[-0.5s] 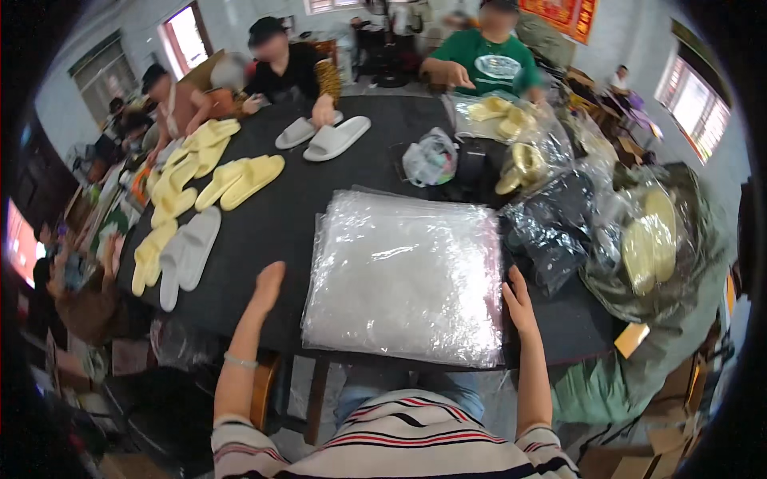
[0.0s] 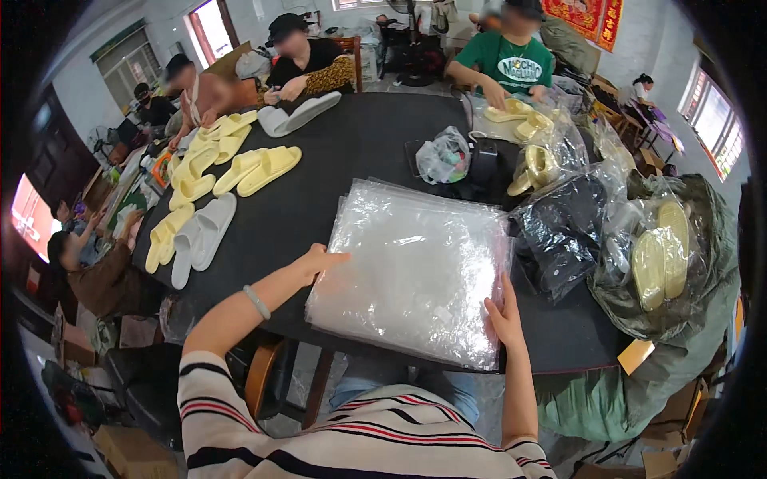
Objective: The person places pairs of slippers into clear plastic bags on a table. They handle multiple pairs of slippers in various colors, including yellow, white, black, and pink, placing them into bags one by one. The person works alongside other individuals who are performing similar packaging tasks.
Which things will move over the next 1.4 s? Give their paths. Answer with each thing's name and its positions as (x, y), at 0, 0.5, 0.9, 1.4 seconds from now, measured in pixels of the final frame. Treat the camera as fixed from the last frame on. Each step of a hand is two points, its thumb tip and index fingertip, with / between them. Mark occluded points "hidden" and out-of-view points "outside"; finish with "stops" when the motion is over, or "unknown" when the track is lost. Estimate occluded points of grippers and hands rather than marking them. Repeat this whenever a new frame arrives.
stack of clear plastic bags: (411, 272) (412, 273) (412, 273) (335, 246)
left hand: (348, 254)/(340, 256) (355, 256)/(347, 262) (339, 252)/(353, 263) (268, 255)/(281, 253)
right hand: (488, 301)/(504, 275) (490, 302)/(505, 277) (492, 300)/(506, 277) (523, 293)/(525, 277)

